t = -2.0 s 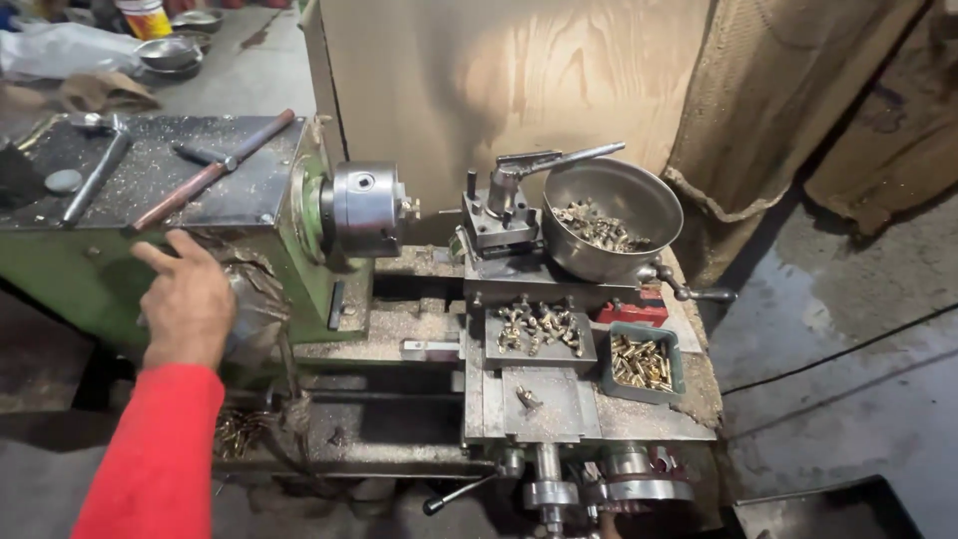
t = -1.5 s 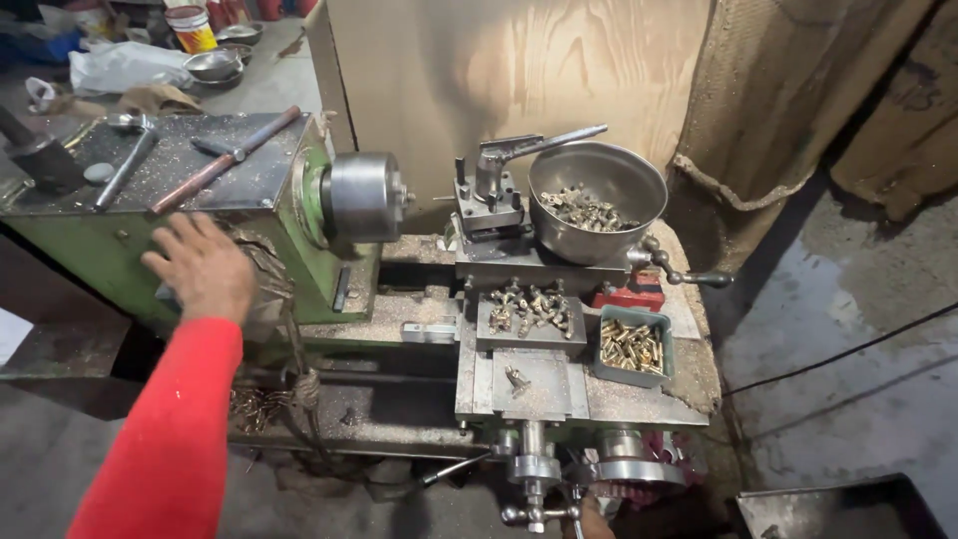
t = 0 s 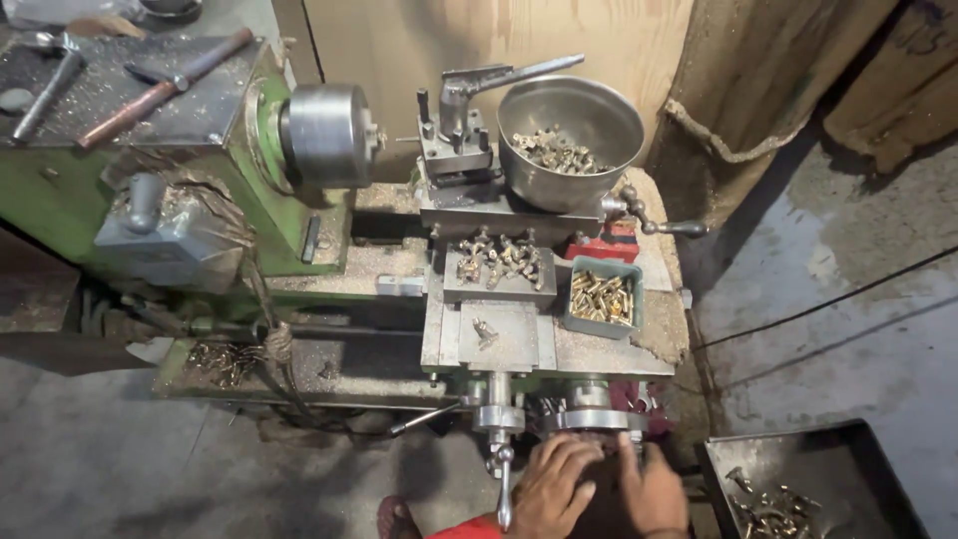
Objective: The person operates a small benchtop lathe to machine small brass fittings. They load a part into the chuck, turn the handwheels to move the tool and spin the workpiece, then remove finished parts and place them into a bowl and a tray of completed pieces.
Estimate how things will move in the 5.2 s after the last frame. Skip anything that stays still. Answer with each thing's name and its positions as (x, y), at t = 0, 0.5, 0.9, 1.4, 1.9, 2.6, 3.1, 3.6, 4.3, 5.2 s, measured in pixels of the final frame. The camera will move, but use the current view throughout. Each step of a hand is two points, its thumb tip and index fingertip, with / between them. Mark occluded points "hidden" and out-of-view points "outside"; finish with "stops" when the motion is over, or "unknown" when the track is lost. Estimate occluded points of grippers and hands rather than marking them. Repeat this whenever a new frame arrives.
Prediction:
left hand: (591, 492)/(591, 451) (563, 464)/(530, 419) (547, 424)/(545, 397) (563, 434)/(552, 397) (559, 424)/(543, 402) (545, 424)/(544, 398) (548, 422)/(551, 402) (573, 437)/(561, 396) (543, 438)/(537, 425) (550, 425)/(548, 402)
right hand: (622, 445)/(646, 446) (631, 419)/(647, 408) (613, 422)/(631, 409) (587, 424)/(632, 401) (587, 420)/(615, 393) (605, 421)/(640, 399) (593, 427)/(627, 404) (596, 424)/(634, 402) (624, 417)/(634, 403) (592, 424)/(633, 400)

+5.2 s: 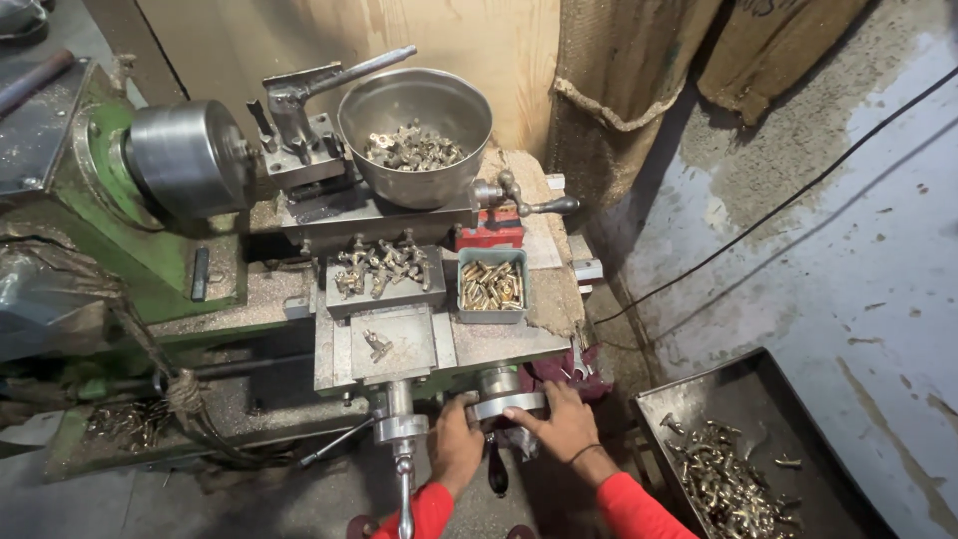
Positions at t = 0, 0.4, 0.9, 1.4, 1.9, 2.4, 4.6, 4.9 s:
left hand: (474, 423)/(470, 400) (468, 421)/(459, 415) (408, 527)/(399, 511) (414, 430)/(407, 427) (404, 441)/(416, 432) (449, 464)/(383, 416) unknown
right hand: (512, 414)/(552, 381) (507, 413)/(525, 385) (461, 426)/(487, 408) (463, 437)/(472, 427) (480, 434)/(492, 378) (473, 474)/(490, 448) (537, 416)/(564, 388) (382, 348)/(403, 325)

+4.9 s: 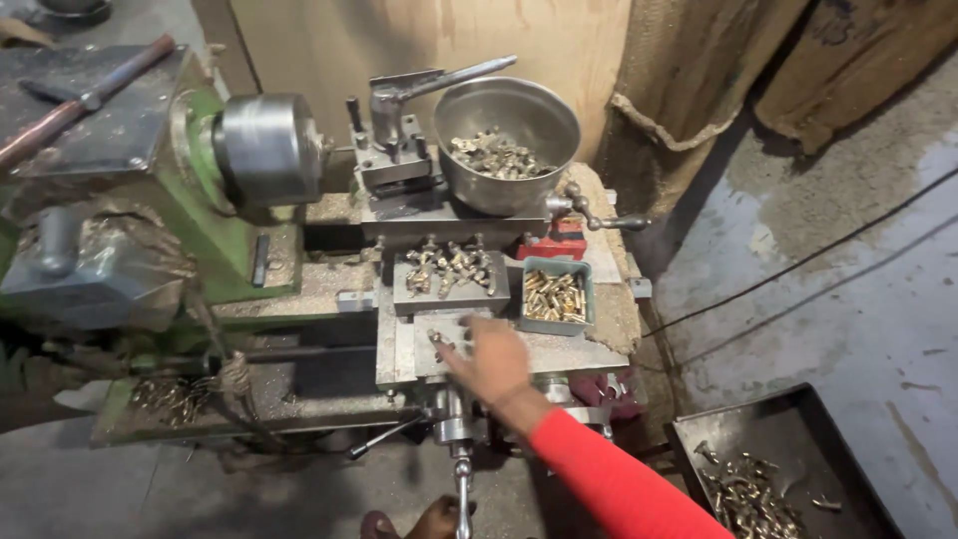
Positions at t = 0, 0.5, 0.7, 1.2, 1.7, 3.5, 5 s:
large steel handwheel: (569, 418) (569, 418) (569, 418) (569, 418) (569, 418) (569, 418) (552, 407)
small brass fitting: (440, 343) (554, 347) (574, 361) (591, 367) (562, 351) hidden hidden
left hand: (469, 500)/(469, 497) (495, 337)/(488, 319) (541, 282)/(542, 284) (527, 302)/(531, 285) (563, 359)/(551, 303) unknown
right hand: (445, 351)/(464, 329) (549, 358)/(553, 345) (575, 375)/(576, 355) (582, 377)/(587, 360) (555, 366)/(569, 331) (497, 158)/(505, 145) (609, 444)/(625, 433)

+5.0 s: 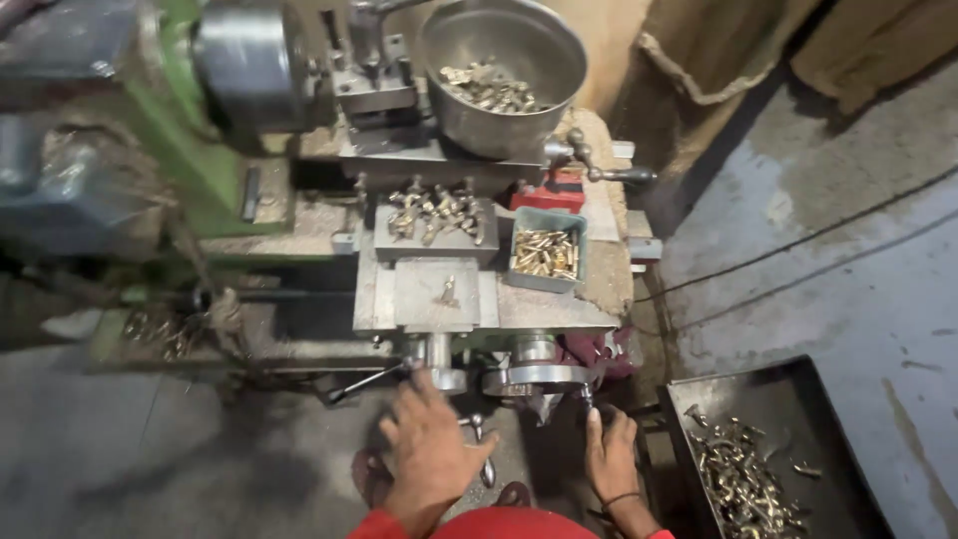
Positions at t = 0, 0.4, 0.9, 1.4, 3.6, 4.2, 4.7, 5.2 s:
T-handle chuck key: (52, 29) (52, 29) (52, 29) (52, 29) (52, 29) (52, 29) (44, 28) (201, 8)
grey switch lever: (15, 154) (15, 154) (15, 154) (12, 172) hidden outside stops
round steel lathe chuck: (257, 67) (257, 67) (257, 67) (257, 67) hidden (187, 61) (181, 61) (134, 45)
left hand: (497, 432)/(408, 373) (487, 436)/(404, 383) (325, 304)/(284, 282) (29, 147)/outside (270, 113)/(226, 88) (246, 118)/(164, 30) (231, 116)/(182, 48) (176, 92)/(118, 16)
right hand: (594, 415)/(611, 406) (556, 432)/(603, 411) (491, 427)/(496, 422) (549, 415)/(569, 415) (470, 389)/(495, 387) outside outside (153, 11)/outside

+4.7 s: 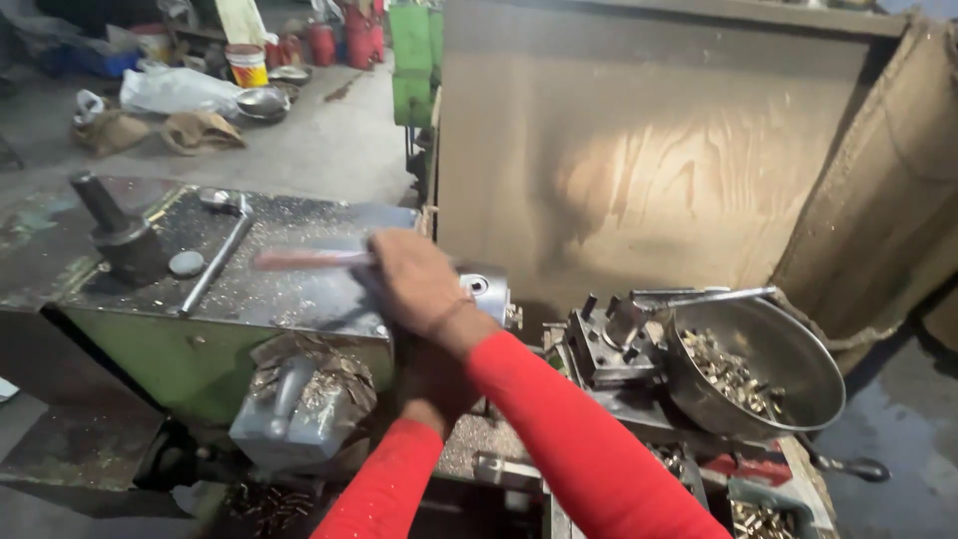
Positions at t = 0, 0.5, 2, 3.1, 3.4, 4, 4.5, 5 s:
T-handle chuck key: (367, 259) (476, 248) (469, 256) (458, 258) (458, 258) (463, 241) (467, 244) (485, 255)
round steel lathe chuck: (476, 302) (468, 301) (492, 317) stops
small brass fitting: outside outside outside outside outside (545, 429) (503, 316) (497, 314)
left hand: (502, 350)/(479, 292) (485, 339)/(464, 280) (521, 257)/(466, 249) (546, 355)/(535, 318) outside (476, 250)/(463, 221) (478, 250)/(463, 222) (518, 285)/(496, 243)
right hand: (367, 273)/(371, 247) (479, 271)/(471, 245) outside outside outside (555, 442)/(549, 421) (521, 317)/(519, 311) (510, 313)/(506, 307)

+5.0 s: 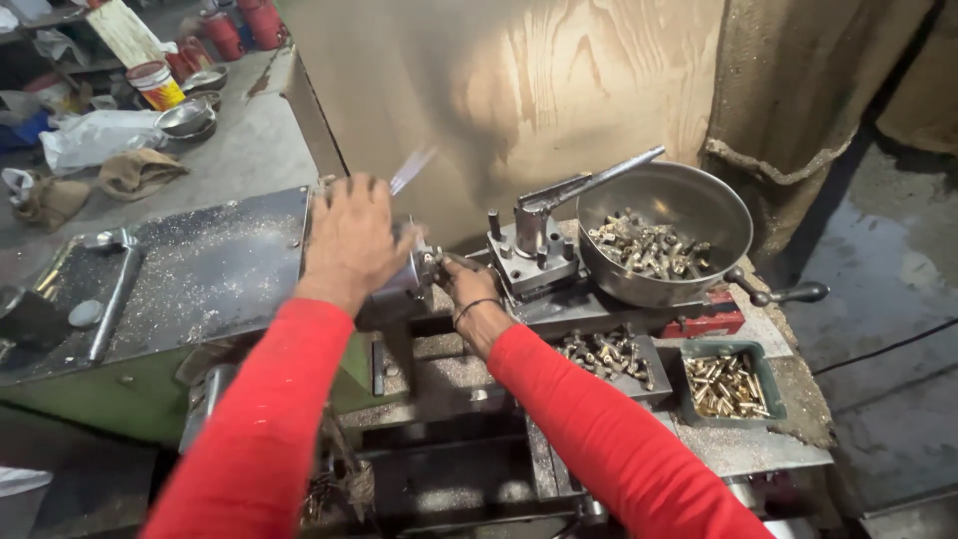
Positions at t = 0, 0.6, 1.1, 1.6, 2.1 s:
T-handle chuck key: (367, 214) (358, 221) (361, 219) (350, 226) (219, 273)
steel bowl of fittings: (663, 234) (663, 234) (663, 234) (663, 234) (683, 229)
left hand: (411, 233)/(378, 199) (339, 239)/(329, 218) (356, 254)/(345, 221) (359, 247)/(320, 250) (205, 352)/(173, 363)
right hand: (446, 260)/(442, 255) (441, 256)/(447, 246) (391, 242)/(405, 223) (416, 283)/(412, 211) (671, 282)/(686, 272)

